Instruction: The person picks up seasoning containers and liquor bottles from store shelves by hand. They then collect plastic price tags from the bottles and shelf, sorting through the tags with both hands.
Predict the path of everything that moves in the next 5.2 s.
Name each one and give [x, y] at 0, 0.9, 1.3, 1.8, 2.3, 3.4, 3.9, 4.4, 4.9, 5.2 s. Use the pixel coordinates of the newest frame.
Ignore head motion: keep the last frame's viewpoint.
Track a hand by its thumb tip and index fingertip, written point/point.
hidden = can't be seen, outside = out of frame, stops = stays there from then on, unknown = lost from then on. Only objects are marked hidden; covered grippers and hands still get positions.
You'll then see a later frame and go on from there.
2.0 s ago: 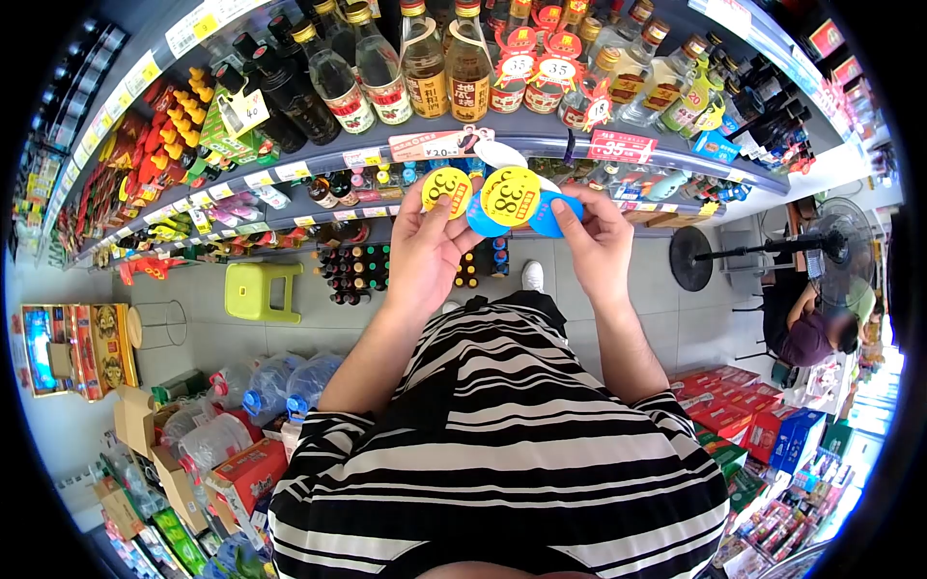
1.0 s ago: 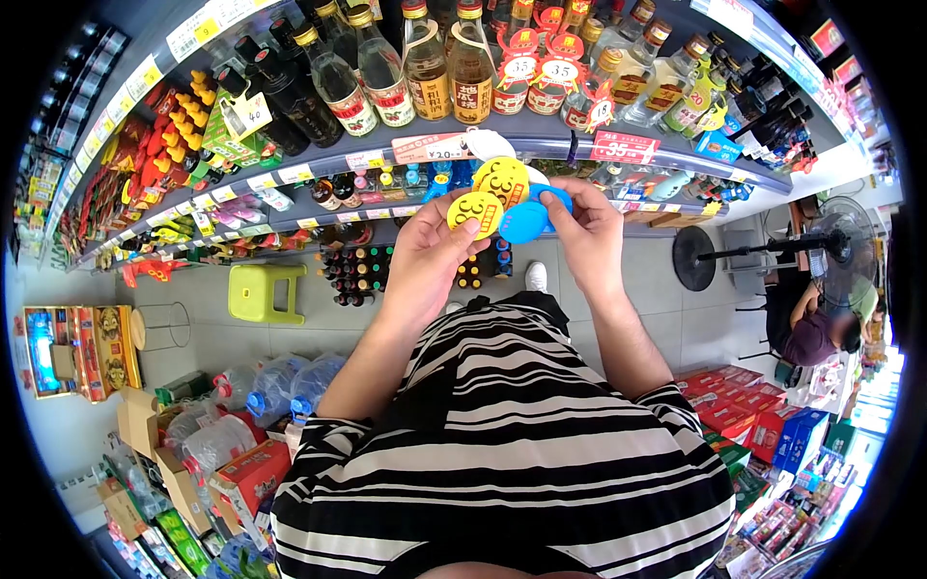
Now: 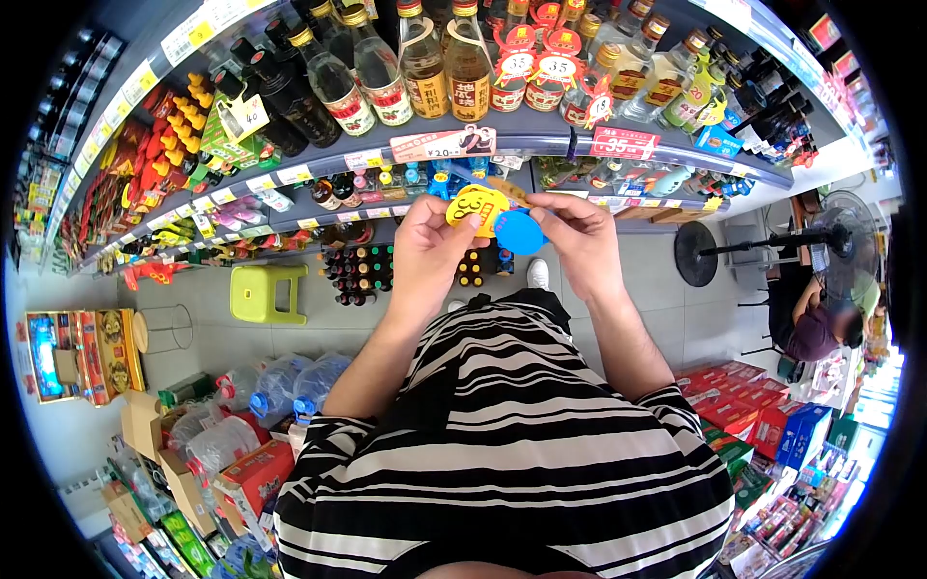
bunch of yellow and blue price tags: [497, 216] [526, 224] [508, 228] [492, 235] [499, 216] [502, 210] [580, 187] [654, 136] [688, 98] [698, 80]
left hand: [474, 216]/[465, 215] [472, 216]/[462, 196] [485, 223]/[476, 188] [473, 216]/[481, 201] [473, 209]/[479, 207] [506, 237]/[501, 231] [559, 177]/[561, 191] [654, 134]/[642, 131] [677, 93]/[665, 97] [685, 82]/[669, 70]
right hand: [538, 213]/[533, 198] [581, 196]/[583, 179] [518, 206]/[522, 191] [498, 213]/[492, 203] [512, 222]/[515, 206] [513, 212]/[526, 212] [581, 182]/[581, 178] [662, 135]/[656, 130] [681, 104]/[679, 96] [698, 72]/[686, 75]

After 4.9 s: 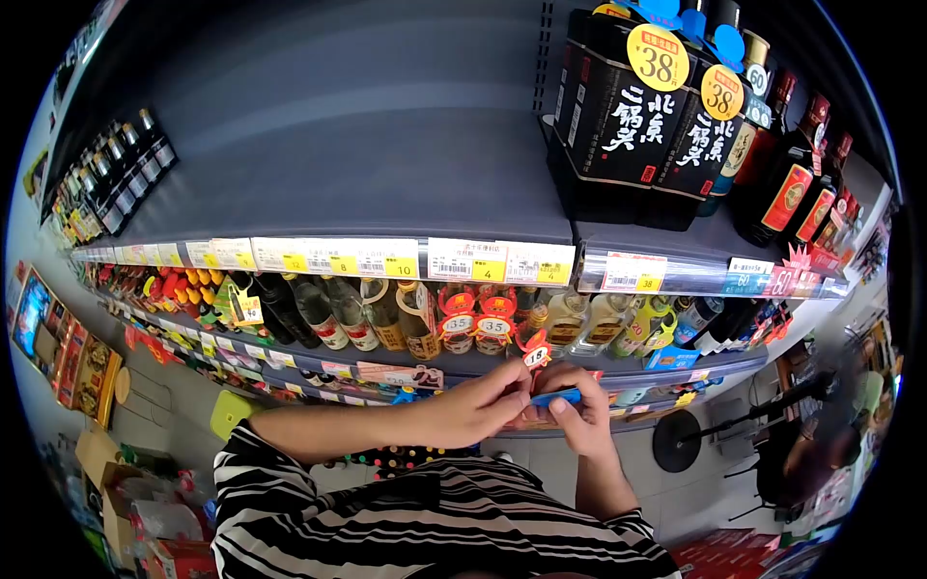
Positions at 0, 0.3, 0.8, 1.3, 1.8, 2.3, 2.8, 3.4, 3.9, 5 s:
bunch of yellow and blue price tags: [550, 398] [549, 391] [574, 382] [594, 395] [612, 405] [584, 415] [490, 394] [407, 456] [384, 483] [386, 466]
yellow 38 price tag with blue clip: hidden hidden [458, 111] [552, 116] [521, 101] [485, 86] [385, 321] [335, 467] [347, 507] [369, 482]
left hand: [530, 402]/[525, 400] [527, 401]/[519, 388] [441, 213]/[430, 222] [550, 113]/[546, 104] [583, 119]/[597, 116] [476, 60]/[479, 59] [384, 253]/[403, 234] [360, 423]/[381, 426] [376, 478]/[392, 475] [387, 471]/[399, 435]
right hand: [545, 403]/[546, 394] [545, 388]/[551, 378] [596, 377]/[596, 372] [618, 392]/[622, 388] [636, 406]/[639, 401] [607, 415]/[607, 407] [507, 384]/[509, 387] [407, 445]/[414, 442] [398, 462]/[395, 457] [399, 464]/[390, 457]

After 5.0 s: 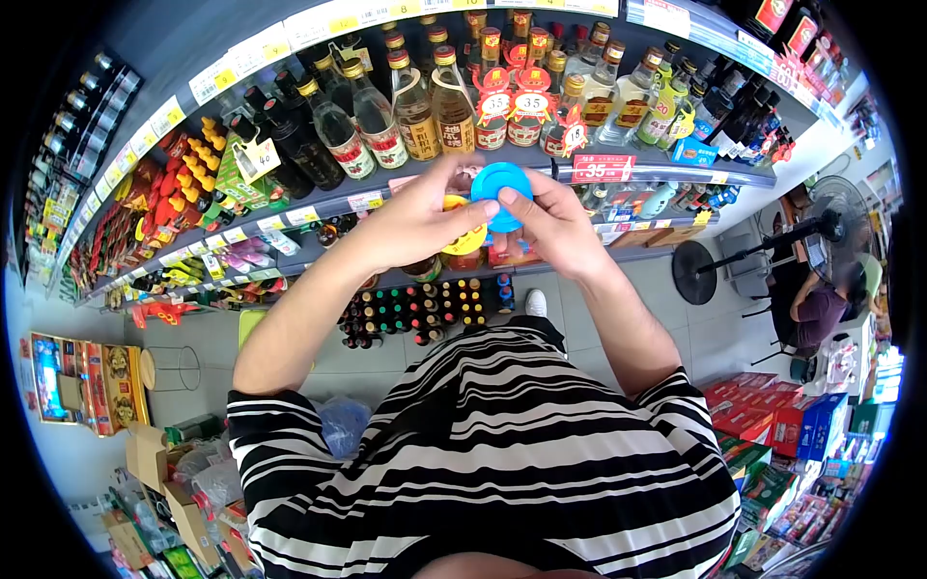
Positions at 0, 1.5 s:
bunch of yellow and blue price tags: [487, 207] [553, 204]
left hand: [493, 206]/[492, 168] [547, 199]/[547, 217]
right hand: [505, 192]/[488, 195] [570, 163]/[572, 181]

